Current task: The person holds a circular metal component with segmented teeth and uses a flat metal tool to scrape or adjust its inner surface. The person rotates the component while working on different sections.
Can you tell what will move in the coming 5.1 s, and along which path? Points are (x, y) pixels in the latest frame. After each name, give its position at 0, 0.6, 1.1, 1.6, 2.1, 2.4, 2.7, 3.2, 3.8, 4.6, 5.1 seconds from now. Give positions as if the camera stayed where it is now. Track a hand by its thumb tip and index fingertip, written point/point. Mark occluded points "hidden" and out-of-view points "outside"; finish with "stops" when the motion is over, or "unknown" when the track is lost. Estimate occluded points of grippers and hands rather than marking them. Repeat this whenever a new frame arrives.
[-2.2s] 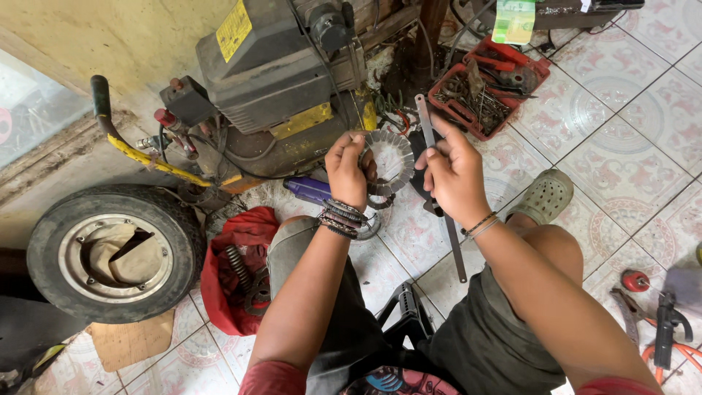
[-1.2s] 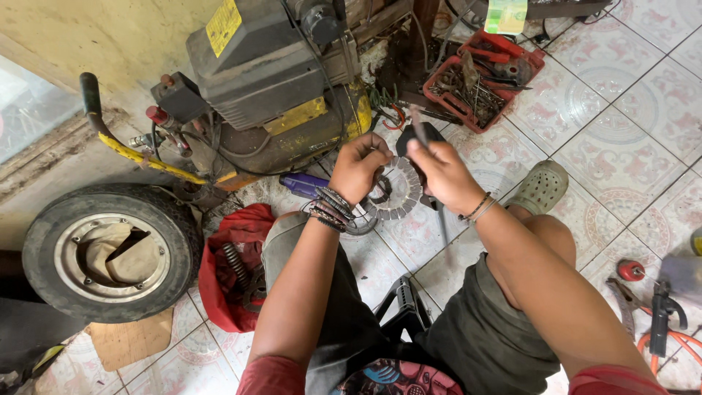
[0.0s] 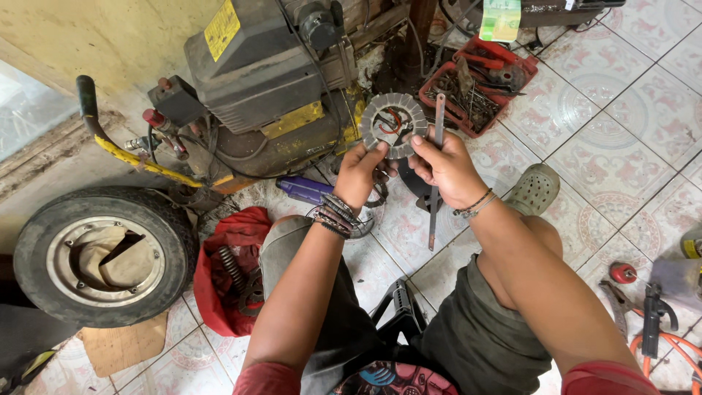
segmented metal ring: (394, 125) (384, 115) (384, 114) (389, 114) (378, 109) stops
right hand: (415, 138)/(408, 144) (409, 134)/(410, 147) (426, 127)/(412, 138) (435, 131)/(417, 139) (413, 149)/(407, 143) stops

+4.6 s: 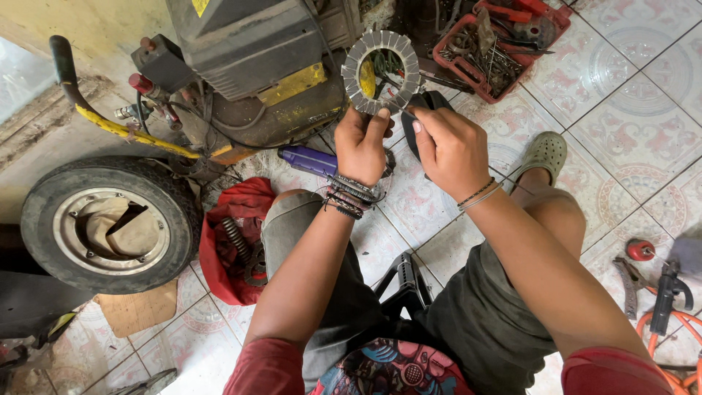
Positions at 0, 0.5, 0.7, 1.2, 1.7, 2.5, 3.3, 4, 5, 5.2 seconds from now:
segmented metal ring: (381, 72) (380, 72) (383, 72) (358, 65) (365, 65) (366, 68) (364, 68) (369, 69) (369, 70) (363, 68)
flat hacksaw blade: (450, 138) (448, 137) (450, 135) (452, 137) (463, 145) (452, 145) stops
left hand: (382, 111)/(384, 121) (381, 112)/(384, 120) (382, 113)/(386, 119) (364, 107)/(368, 113) (369, 107)/(372, 114) stops
right hand: (419, 120)/(411, 112) (417, 119)/(409, 111) (417, 119)/(409, 111) (418, 120)/(412, 114) (430, 119)/(414, 99) (423, 125)/(398, 110) (421, 125)/(396, 112) stops

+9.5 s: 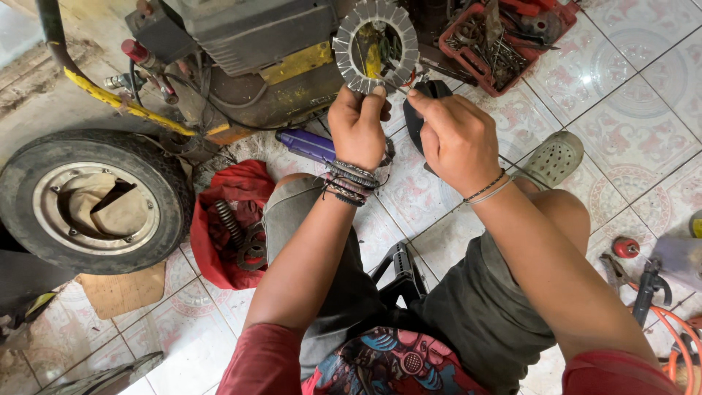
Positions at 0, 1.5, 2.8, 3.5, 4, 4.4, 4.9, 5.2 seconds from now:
flat hacksaw blade: (463, 129) (463, 130) (486, 126) (478, 128) (476, 128) (475, 130) (473, 128) (472, 124)
left hand: (374, 93)/(380, 97) (376, 94)/(382, 100) (380, 86)/(384, 97) (383, 88)/(386, 95) (378, 89)/(382, 97) (382, 93)/(387, 98) (388, 92)/(393, 99) (388, 95)/(393, 102)
right hand: (430, 108)/(407, 96) (431, 107)/(408, 96) (451, 102)/(428, 89) (443, 105)/(418, 91) (442, 107)/(415, 92) (439, 105)/(413, 90) stops

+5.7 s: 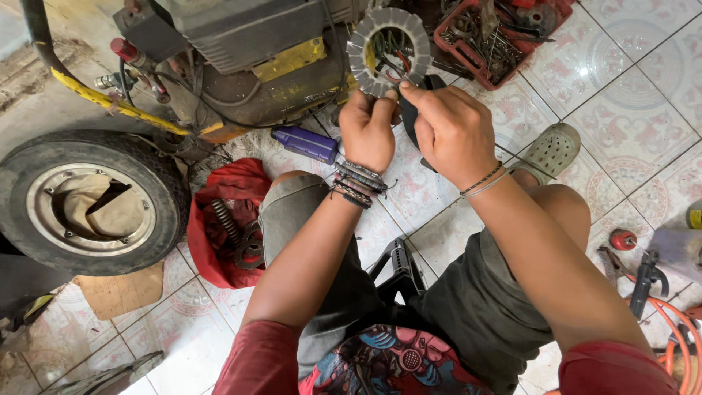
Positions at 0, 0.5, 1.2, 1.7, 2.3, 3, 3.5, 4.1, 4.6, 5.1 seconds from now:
segmented metal ring: (389, 53) (377, 50) (359, 47) (365, 47) (349, 44) (376, 37) (361, 37) (363, 41) (368, 46) (358, 44)
flat hacksaw blade: (467, 118) (469, 124) (469, 127) (467, 126) (479, 126) (483, 121) (485, 123) (479, 126) stops
left hand: (385, 93)/(391, 106) (378, 93)/(384, 102) (362, 88)/(367, 97) (368, 88)/(376, 99) (356, 83)/(361, 93) (378, 81)/(380, 91) (367, 80)/(360, 98) (369, 80)/(362, 101) (372, 84)/(365, 106) (364, 82)/(361, 102)
right hand: (425, 100)/(399, 85) (431, 102)/(403, 88) (431, 107)/(405, 94) (430, 106)/(403, 92) (438, 105)/(412, 94) (461, 99)/(434, 81) (449, 108)/(422, 87) (442, 107)/(416, 91) stops

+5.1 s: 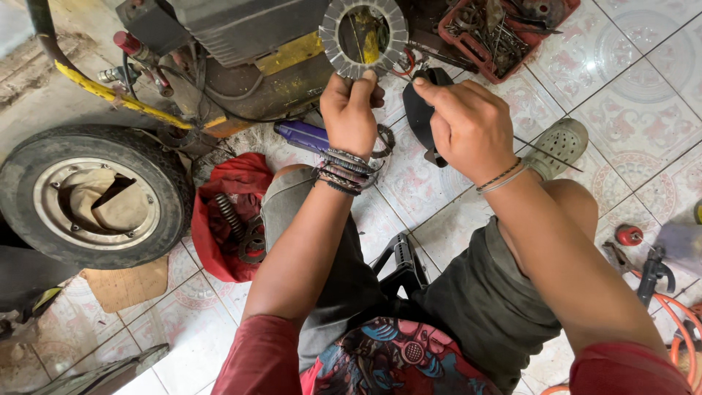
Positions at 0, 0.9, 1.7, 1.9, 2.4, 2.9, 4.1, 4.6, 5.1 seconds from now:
segmented metal ring: (363, 34) (344, 24) (378, 35) (380, 36) (385, 39) (387, 43) (382, 32) stops
left hand: (369, 73)/(365, 94) (353, 69)/(353, 79) (380, 77)/(381, 93) (383, 77)/(382, 97) (383, 86)/(389, 95) (385, 89)/(391, 100) (386, 76)/(375, 99) stops
right hand: (444, 100)/(419, 83) (455, 94)/(428, 81) (444, 96)/(416, 80) (444, 95)/(415, 80) (438, 93)/(410, 84) (435, 96)/(408, 85) (459, 85)/(432, 68) (452, 96)/(423, 79) (450, 97)/(422, 79)

